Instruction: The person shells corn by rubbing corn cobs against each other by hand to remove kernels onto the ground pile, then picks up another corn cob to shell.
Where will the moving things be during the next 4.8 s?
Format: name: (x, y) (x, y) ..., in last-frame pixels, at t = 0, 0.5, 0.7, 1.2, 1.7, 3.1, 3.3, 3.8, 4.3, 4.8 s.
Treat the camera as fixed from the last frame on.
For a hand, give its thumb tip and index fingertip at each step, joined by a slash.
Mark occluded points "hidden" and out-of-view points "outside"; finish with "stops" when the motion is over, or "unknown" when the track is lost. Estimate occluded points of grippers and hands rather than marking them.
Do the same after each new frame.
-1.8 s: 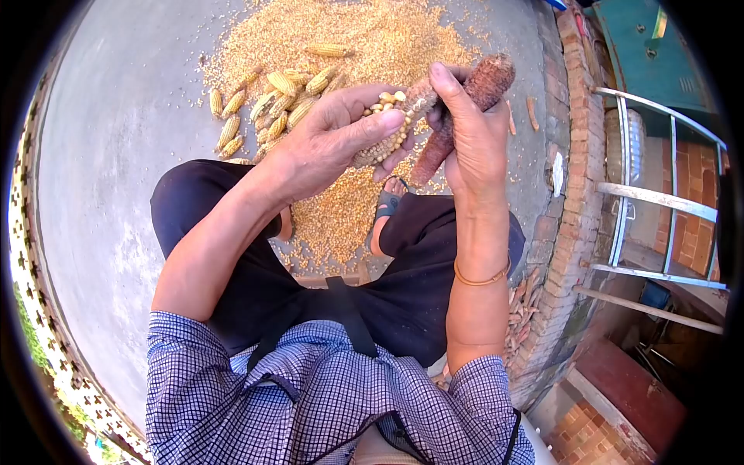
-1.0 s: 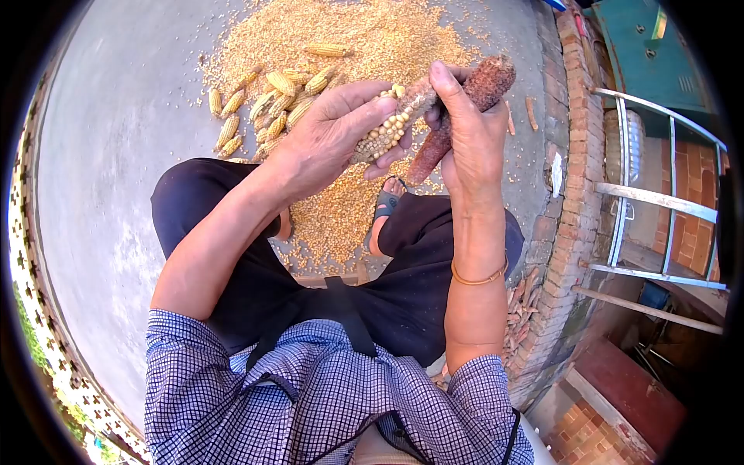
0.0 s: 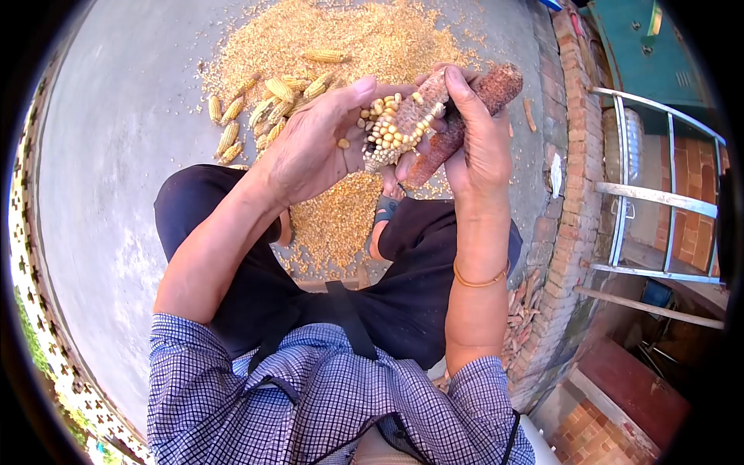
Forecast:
partly shelled pale corn cob: (408, 117) (410, 113) (410, 115) (414, 117) (415, 109) (414, 108) (413, 107) (416, 105) stops
bare reddish-brown corn cob: (462, 124) (465, 124) (465, 124) (468, 124) (471, 122) (476, 125) stops
left hand: (367, 73)/(416, 95) (385, 115)/(415, 91) (398, 131)/(411, 91) (406, 130)/(418, 95) (405, 139)/(409, 94) (404, 104)/(417, 90) (401, 106)/(414, 92) (400, 119)/(413, 90) (416, 152)/(413, 78) (403, 124)/(412, 85)
right hand: (454, 71)/(439, 71) (461, 73)/(446, 62) (459, 77)/(445, 65) (462, 77)/(451, 69) (460, 77)/(453, 66) (463, 81)/(462, 66) (462, 82)/(461, 66) (463, 81)/(462, 63) (483, 81)/(475, 60) (480, 82)/(475, 61)

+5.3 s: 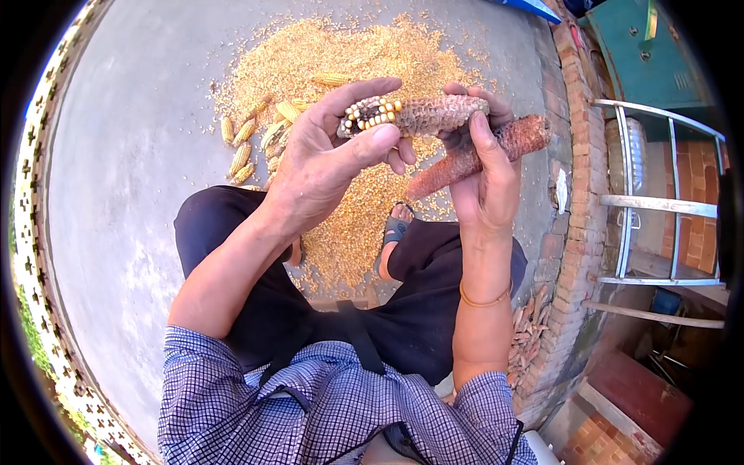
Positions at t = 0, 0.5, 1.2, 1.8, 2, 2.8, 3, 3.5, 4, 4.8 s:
partly shelled pale corn cob: (415, 115) (409, 110) (387, 106) (373, 105) (368, 106) (364, 121) (363, 120) (361, 122) (370, 114) (362, 119)
bare reddish-brown corn cob: (478, 157) (486, 157) (476, 171) (445, 179) (436, 177) (409, 186) (409, 184) (405, 185) (406, 184) (398, 185)
left hand: (395, 131)/(397, 88) (380, 125)/(386, 73) (376, 102)/(353, 59) (379, 104)/(366, 64) (377, 107)/(361, 60) (351, 76)/(387, 61) (365, 80)/(394, 61) (372, 82)/(396, 55) (387, 108)/(397, 54) (361, 90)/(387, 57)
right hand: (482, 116)/(477, 89) (470, 119)/(473, 96) (433, 144)/(449, 121) (407, 159)/(408, 138) (397, 158)/(394, 140) (369, 174)/(371, 151) (367, 174)/(372, 150) (366, 169)/(367, 150) (371, 164)/(367, 145) (365, 166)/(362, 145)

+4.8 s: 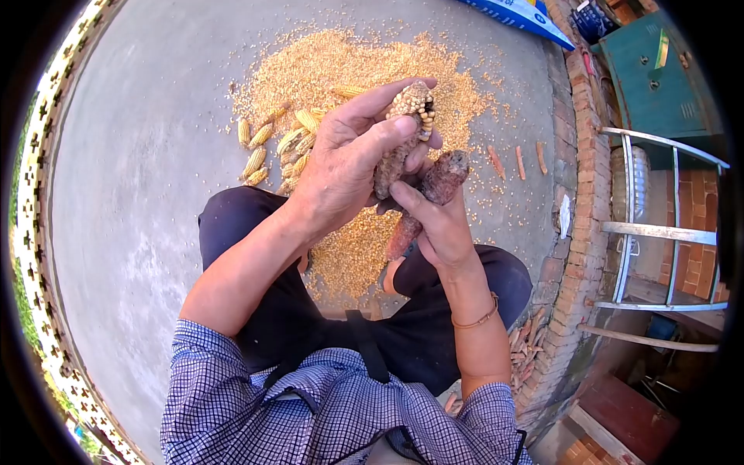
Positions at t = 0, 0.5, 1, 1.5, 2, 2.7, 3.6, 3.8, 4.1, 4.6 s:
partly shelled pale corn cob: (400, 142) (411, 138) (411, 140) (418, 149) (418, 143) (414, 137) (422, 140) (423, 139) (419, 142) (417, 142)
left hand: (410, 118)/(428, 86) (396, 122)/(421, 75) (417, 126)/(422, 79) (414, 117)/(441, 93) (404, 113)/(433, 95) (405, 120)/(426, 91) (417, 126)/(437, 93) (425, 134)/(437, 90) (419, 127)/(422, 84) (421, 133)/(426, 85)
right hand: (397, 185)/(394, 165) (416, 181)/(397, 166) (415, 188)/(397, 164) (405, 200)/(413, 172) (402, 193)/(421, 174) (391, 191)/(418, 175) (401, 189)/(425, 171) (400, 190)/(422, 170) (396, 192)/(411, 156) (396, 192)/(399, 167)

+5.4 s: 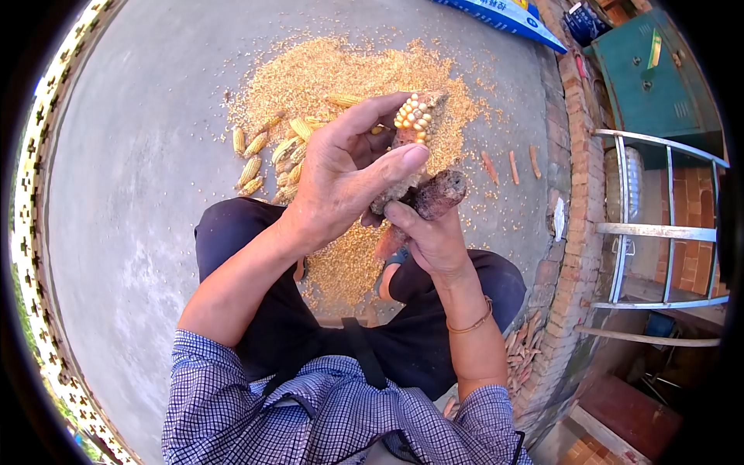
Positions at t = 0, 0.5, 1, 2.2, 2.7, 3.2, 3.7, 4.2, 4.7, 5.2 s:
partly shelled pale corn cob: (405, 149) (414, 158) (404, 161) (420, 163) (417, 168) (413, 163) (414, 170) stops
bare reddish-brown corn cob: (418, 214) (419, 218) (414, 217) (478, 200) (471, 199) (467, 197) stops
left hand: (413, 147)/(409, 98) (413, 139)/(429, 105) (416, 135)/(435, 105) (433, 183)/(439, 129) (426, 190)/(440, 136) (422, 186)/(434, 129) (420, 190)/(439, 141) (416, 189)/(435, 140) (411, 192)/(435, 145) (414, 193)/(434, 146)
right hand: (385, 204)/(380, 172) (373, 214)/(377, 197) (365, 216)/(372, 205) (450, 171)/(449, 150) (446, 171)/(444, 152) (440, 168)/(437, 148) (446, 165)/(439, 155) (435, 166)/(432, 150) stops

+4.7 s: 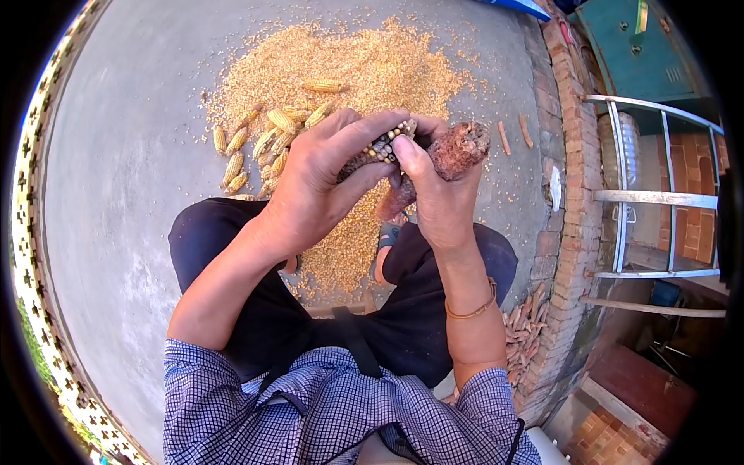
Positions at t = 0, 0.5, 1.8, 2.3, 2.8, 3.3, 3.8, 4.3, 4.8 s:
partly shelled pale corn cob: (374, 150) (373, 150) (369, 134) (372, 134) (369, 137) (370, 136) (371, 146) stops
left hand: (377, 171)/(396, 116) (380, 172)/(396, 118) (381, 163)/(381, 92) (382, 168)/(383, 96) (382, 166)/(383, 98) (381, 167)/(377, 101) (380, 177)/(383, 118) (373, 181)/(381, 122) (371, 176)/(375, 130)
right hand: (398, 140)/(394, 123) (404, 139)/(393, 125) (392, 141)/(391, 117) (395, 145)/(394, 117) (381, 145)/(383, 117) (394, 145)/(396, 107) (414, 139)/(419, 117) (418, 136)/(415, 120) (417, 128)/(411, 112)

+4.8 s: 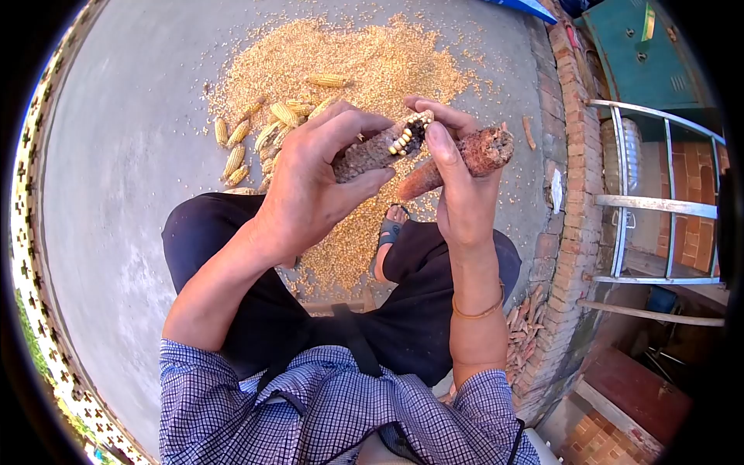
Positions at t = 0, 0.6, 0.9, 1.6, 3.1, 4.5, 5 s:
partly shelled pale corn cob: (381, 146) (382, 149) (381, 151) (547, 152) hidden hidden hidden
bare reddish-brown corn cob: (457, 162) (463, 168) (465, 168) (575, 207) (297, 296) (539, 168) (531, 153)
left hand: (381, 173)/(387, 126) (382, 175)/(384, 132) (381, 178)/(384, 132) (331, 122)/(341, 89) (366, 224)/(355, 220) (332, 87)/(335, 77) (327, 89)/(328, 82)
right hand: (432, 126)/(425, 109) (433, 135)/(428, 114) (427, 144)/(428, 118) (577, 168)/(579, 161) (274, 302)/(261, 284) (521, 150)/(528, 135) (518, 142)/(519, 129)

